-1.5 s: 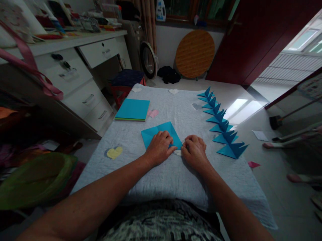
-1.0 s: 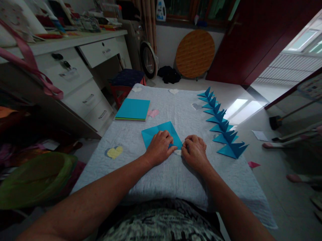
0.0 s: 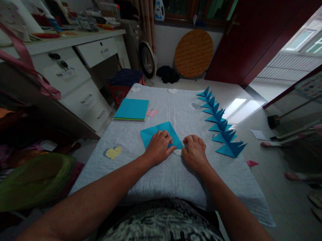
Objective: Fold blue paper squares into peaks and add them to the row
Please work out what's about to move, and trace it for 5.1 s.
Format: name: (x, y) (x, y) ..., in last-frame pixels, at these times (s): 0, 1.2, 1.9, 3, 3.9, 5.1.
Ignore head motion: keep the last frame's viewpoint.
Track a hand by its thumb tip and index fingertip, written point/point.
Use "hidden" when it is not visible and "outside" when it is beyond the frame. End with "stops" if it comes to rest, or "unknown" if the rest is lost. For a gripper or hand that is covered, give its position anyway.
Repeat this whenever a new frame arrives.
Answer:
left hand: (176, 147)/(171, 145) (176, 147)/(171, 145) (166, 143)/(163, 142) (158, 171)/(159, 148) (153, 159)/(157, 149) (154, 160)/(159, 148)
right hand: (185, 148)/(183, 143) (191, 149)/(184, 142) (178, 152)/(170, 150) (161, 163)/(159, 149) (162, 140)/(164, 142) (162, 140)/(162, 139)

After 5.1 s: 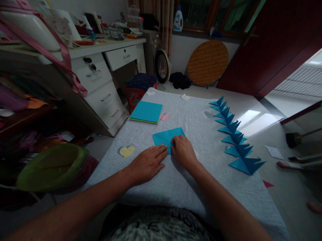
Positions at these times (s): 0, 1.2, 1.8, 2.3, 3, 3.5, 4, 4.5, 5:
left hand: (164, 164)/(169, 153) (156, 168)/(159, 155) (154, 166)/(158, 155) (158, 140)/(165, 132) (147, 150)/(165, 139) (163, 152)/(169, 154) unknown
right hand: (173, 146)/(173, 144) (176, 167)/(177, 155) (199, 165)/(198, 166) (193, 149)/(187, 143) (191, 151)/(189, 150) (189, 153)/(185, 150) (188, 156)/(183, 153) (188, 155)/(184, 155) (187, 154)/(186, 156)

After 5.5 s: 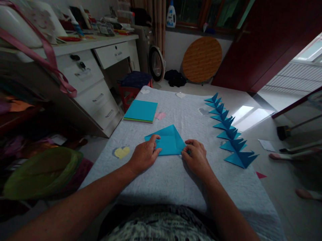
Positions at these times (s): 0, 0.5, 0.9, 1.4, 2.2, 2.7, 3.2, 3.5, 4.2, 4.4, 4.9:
left hand: (159, 148)/(160, 140) (159, 146)/(160, 139) (159, 145)/(160, 138) (159, 146)/(163, 144) (168, 165)/(173, 153) (169, 171)/(172, 153) (172, 180)/(175, 156) (174, 179)/(177, 156) (178, 178)/(180, 155) (177, 178)/(180, 155) (180, 180)/(183, 155)

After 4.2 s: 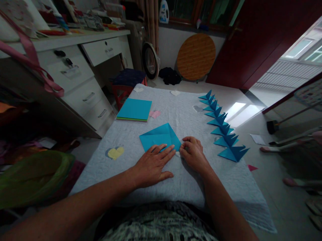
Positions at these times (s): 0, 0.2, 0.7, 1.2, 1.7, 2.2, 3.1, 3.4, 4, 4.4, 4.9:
left hand: (173, 175)/(176, 153) (173, 175)/(175, 153) (175, 177)/(178, 152) (176, 175)/(178, 151) (176, 175)/(179, 153) (176, 174)/(179, 152) (175, 174)/(178, 152) (175, 173)/(177, 152) (175, 173)/(178, 152) (175, 173)/(177, 152) (164, 174)/(164, 154)
right hand: (182, 149)/(180, 151) (181, 148)/(180, 151) (183, 148)/(182, 151) (188, 149)/(186, 146) (186, 149)/(183, 147) (185, 148)/(183, 150) (182, 149)/(182, 140) (186, 149)/(183, 137) (185, 146)/(186, 137) (188, 148)/(184, 133) (174, 155)/(169, 155)

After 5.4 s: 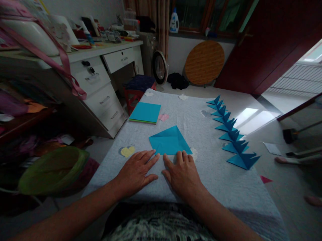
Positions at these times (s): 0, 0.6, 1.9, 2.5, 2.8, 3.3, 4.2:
partly folded blue paper square: (169, 142) (170, 142) (178, 134) (174, 131) (173, 132) (171, 136) (172, 136)
left hand: (156, 176)/(159, 157) (154, 169)/(155, 158) (165, 139)/(169, 141) (163, 143)/(171, 138) (164, 141)/(168, 141) (166, 148)/(169, 149) (168, 143)/(163, 146)
right hand: (164, 170)/(164, 154) (195, 162)/(193, 156) (190, 148)/(185, 143) (189, 147)/(184, 143) (188, 146)/(184, 142) (187, 147)/(182, 145) (189, 149)/(186, 149)

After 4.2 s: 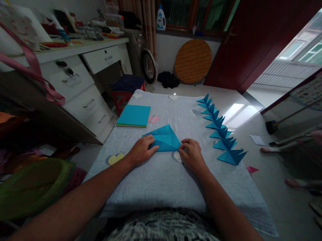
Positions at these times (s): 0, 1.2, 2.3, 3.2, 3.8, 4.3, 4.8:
right hand: (181, 150)/(179, 151) (190, 151)/(182, 150) (183, 149)/(182, 151) stops

